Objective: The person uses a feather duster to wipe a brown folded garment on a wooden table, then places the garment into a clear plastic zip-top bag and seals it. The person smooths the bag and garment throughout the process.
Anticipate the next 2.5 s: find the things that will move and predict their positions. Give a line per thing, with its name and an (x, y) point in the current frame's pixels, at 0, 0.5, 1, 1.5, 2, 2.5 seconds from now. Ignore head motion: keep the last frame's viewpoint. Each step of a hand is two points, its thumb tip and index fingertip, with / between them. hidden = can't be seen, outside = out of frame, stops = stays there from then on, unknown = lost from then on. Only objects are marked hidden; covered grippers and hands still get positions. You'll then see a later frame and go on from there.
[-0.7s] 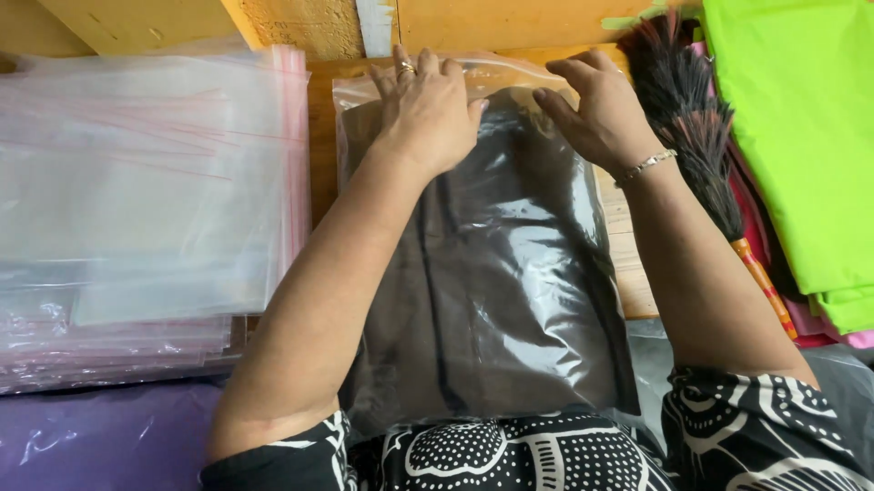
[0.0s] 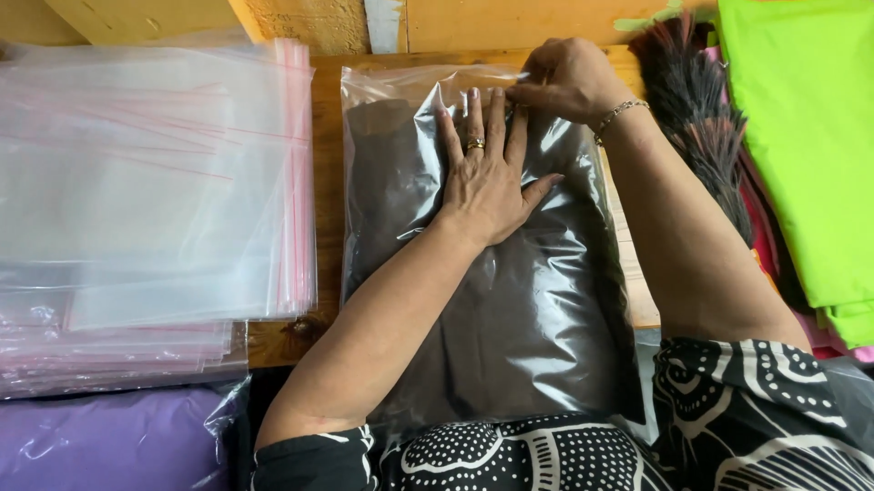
left hand: (560, 175)/(523, 101) (563, 181)/(510, 110) (564, 183)/(508, 117) (567, 190)/(502, 111) (563, 186)/(503, 120) (564, 181)/(499, 118)
right hand: (509, 88)/(531, 87) (501, 101)/(538, 124) (535, 113)/(538, 118) (510, 110)/(542, 125) (510, 118)/(547, 132) (550, 96)/(559, 77)

